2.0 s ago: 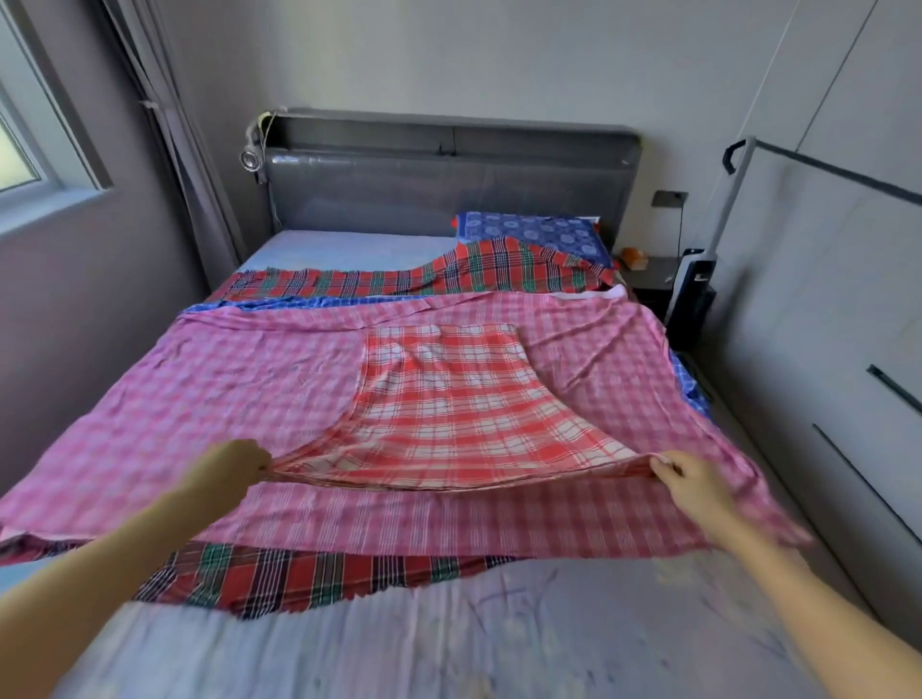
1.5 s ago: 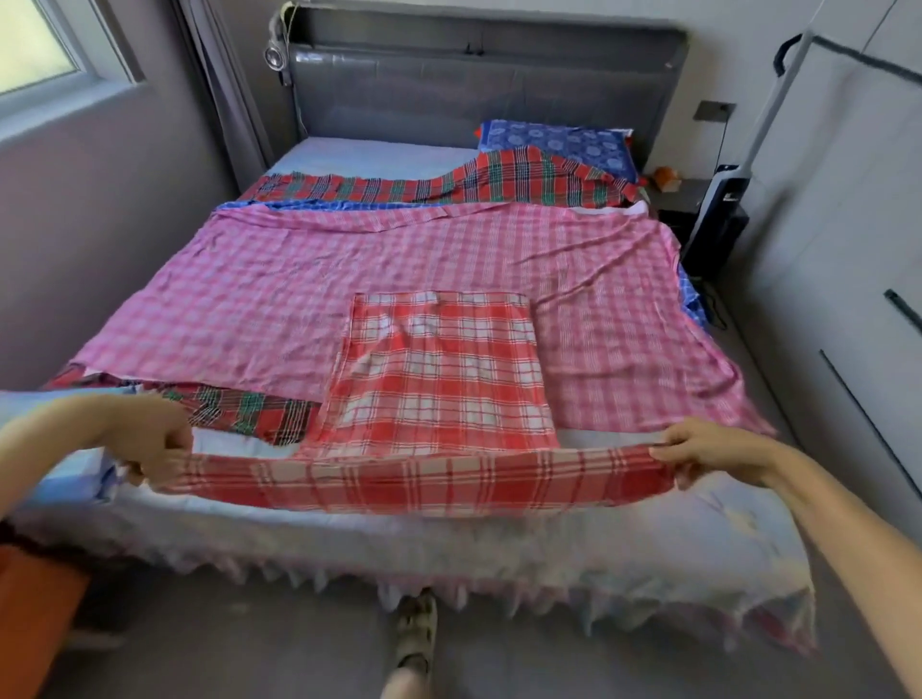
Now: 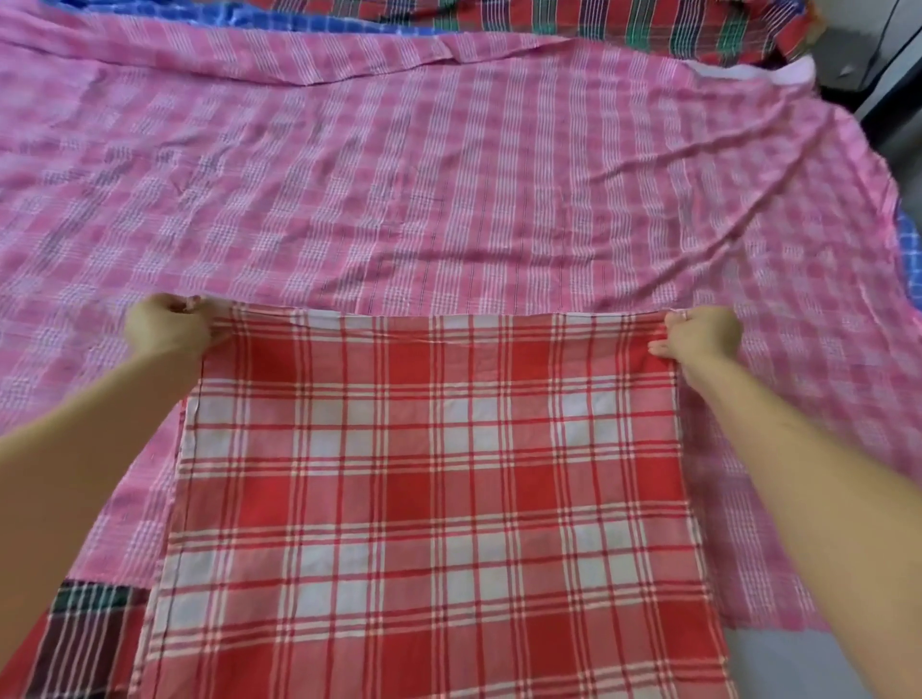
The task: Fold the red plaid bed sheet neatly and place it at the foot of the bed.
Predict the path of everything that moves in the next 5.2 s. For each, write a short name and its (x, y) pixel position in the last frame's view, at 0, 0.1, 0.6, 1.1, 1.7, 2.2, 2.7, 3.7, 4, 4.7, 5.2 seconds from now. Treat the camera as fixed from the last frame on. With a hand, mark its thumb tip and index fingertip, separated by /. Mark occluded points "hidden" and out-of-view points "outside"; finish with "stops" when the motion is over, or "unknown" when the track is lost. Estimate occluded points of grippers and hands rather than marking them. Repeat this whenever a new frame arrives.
red and white plaid bed sheet: (432, 504) (435, 517) (431, 543) (447, 528) (442, 426) (452, 427) (425, 430) (408, 429) (382, 422) (278, 408) (292, 466)
left hand: (215, 310)/(207, 319) (227, 321)/(226, 327) (184, 657)/(128, 689) outside (192, 348)/(193, 347) (300, 319)/(249, 297) (538, 480)/(530, 436) (394, 335)/(372, 317) (400, 468)/(398, 431) (184, 492)/(180, 503) (171, 555)/(187, 583)
right hand: (671, 316)/(662, 326) (652, 332)/(648, 335) (697, 694)/outside outside (676, 362)/(660, 351) (665, 334)/(651, 359) (630, 452)/(634, 432) (495, 446)/(515, 425) (479, 441)/(495, 419) (276, 465)/(302, 431) (262, 552)/(299, 538)

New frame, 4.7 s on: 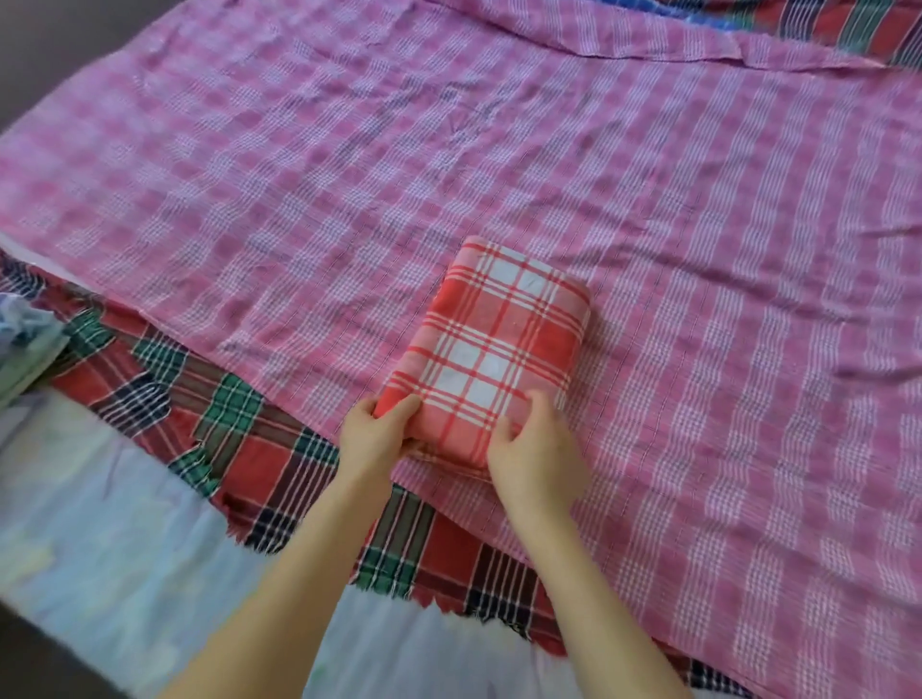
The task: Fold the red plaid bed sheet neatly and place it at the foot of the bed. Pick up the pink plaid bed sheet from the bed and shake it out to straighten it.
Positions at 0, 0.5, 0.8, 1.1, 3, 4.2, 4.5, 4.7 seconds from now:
red and white plaid bed sheet: (487, 353) (478, 408) (435, 555) (387, 611) outside outside hidden hidden
pink plaid bed sheet: (562, 202) (562, 202) (562, 202) (562, 202) (227, 77) (343, 92) (521, 187) (649, 273)
left hand: (419, 397)/(412, 405) (402, 445)/(400, 472) (338, 581)/(325, 584) (244, 687)/(205, 662) outside outside outside unknown
right hand: (511, 406)/(534, 385) (465, 475)/(488, 475) (436, 653)/(440, 636) (478, 627)/(495, 582) (161, 245)/(224, 186) outside outside unknown

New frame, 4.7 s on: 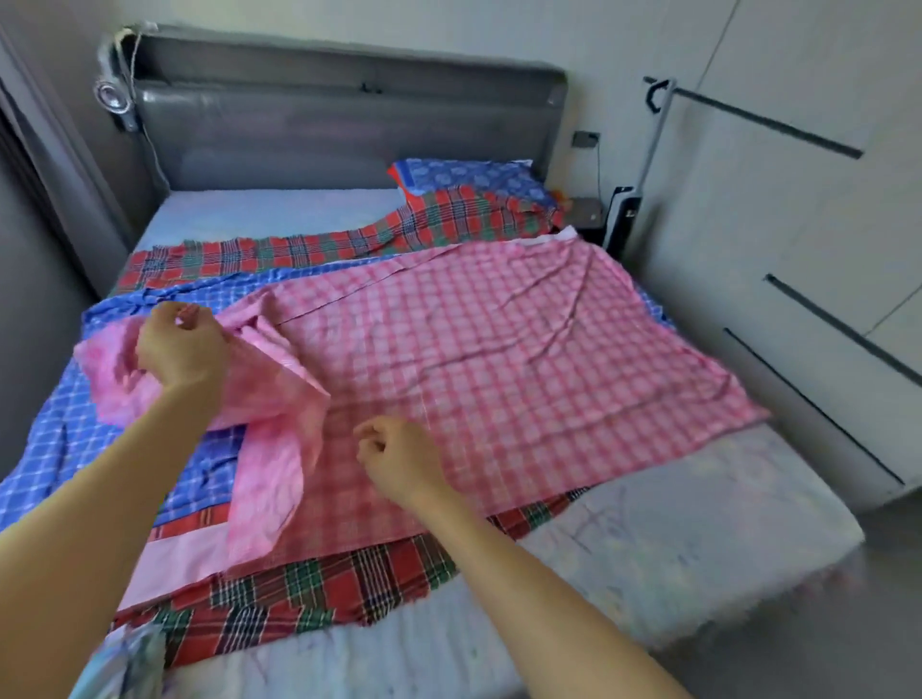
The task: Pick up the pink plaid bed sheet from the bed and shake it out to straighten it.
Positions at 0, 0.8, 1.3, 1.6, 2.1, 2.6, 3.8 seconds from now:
pink plaid bed sheet: (447, 375) (549, 352) (603, 336) (626, 336) (621, 357) (632, 336) (647, 371)
left hand: (201, 315)/(210, 318) (613, 282)/(618, 288) (734, 317)/(748, 320) (805, 338)/(804, 348) (774, 376)/(778, 380) (799, 331)/(810, 331) (901, 256)/(903, 265)
right hand: (367, 436)/(355, 429) (838, 432)/(839, 430) (870, 434)/(871, 432) (835, 418)/(826, 418) (765, 414)/(764, 414) (817, 353)/(825, 358) outside/(917, 276)

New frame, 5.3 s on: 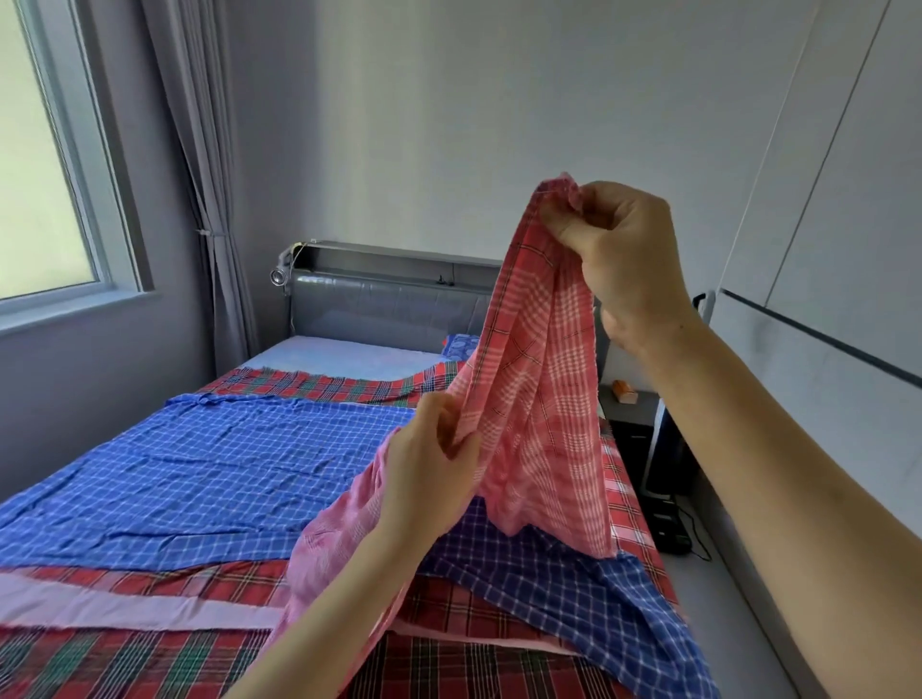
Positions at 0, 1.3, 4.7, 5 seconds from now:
pink plaid bed sheet: (511, 418) (481, 635) (302, 669) outside
left hand: (478, 430)/(468, 424) (419, 508)/(419, 511) unknown
right hand: (539, 212)/(537, 218) (507, 499)/(506, 517) outside outside

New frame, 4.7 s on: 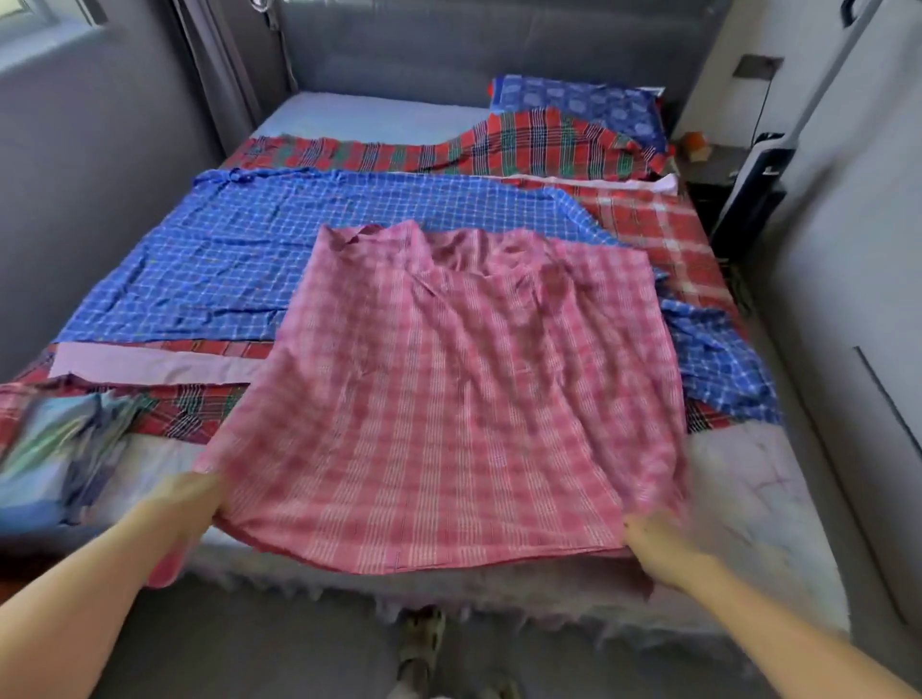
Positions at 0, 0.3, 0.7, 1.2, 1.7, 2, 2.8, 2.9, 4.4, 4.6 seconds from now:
pink plaid bed sheet: (461, 404) (456, 427) (469, 371) (545, 380) (560, 387) (560, 451) (575, 488) (577, 491) (596, 477) (566, 474)
right hand: (625, 529)/(635, 546) (602, 595)/(585, 591) (657, 584)/(640, 583) (673, 477)/(678, 480) (678, 487)/(676, 489) (695, 550)/(692, 546) (715, 624)/(722, 629) (712, 623)/(718, 623) (753, 657)/(751, 658) (744, 659)/(747, 659)

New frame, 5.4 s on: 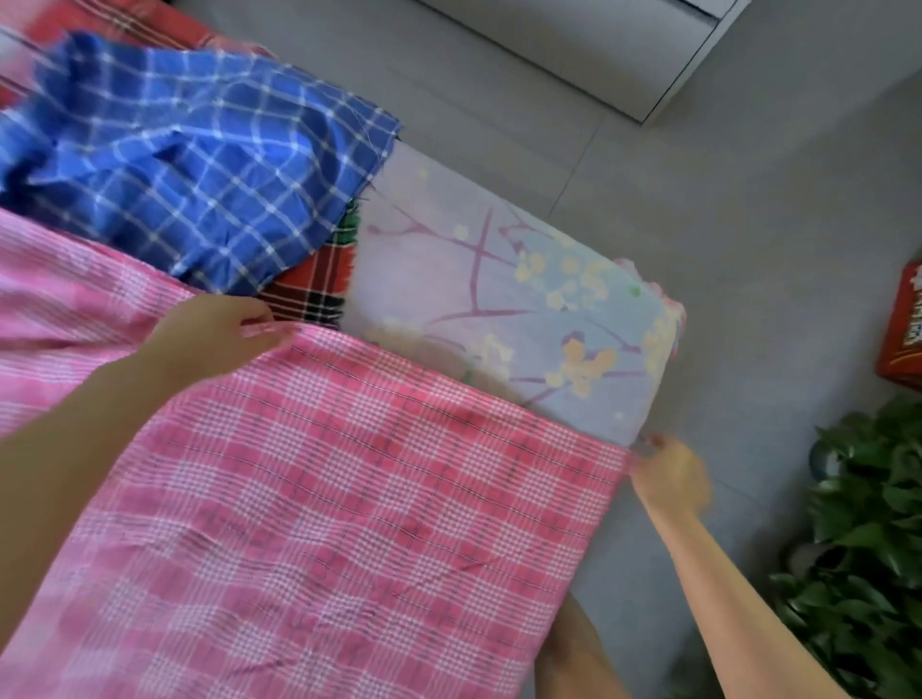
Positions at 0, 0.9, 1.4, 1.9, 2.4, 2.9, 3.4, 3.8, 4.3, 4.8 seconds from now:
pink plaid bed sheet: (303, 512) outside outside outside outside outside outside outside hidden hidden
left hand: (297, 330)/(272, 330) outside outside outside outside outside outside unknown
right hand: (643, 452)/(645, 448) (229, 295)/(208, 298) outside outside outside outside outside outside unknown

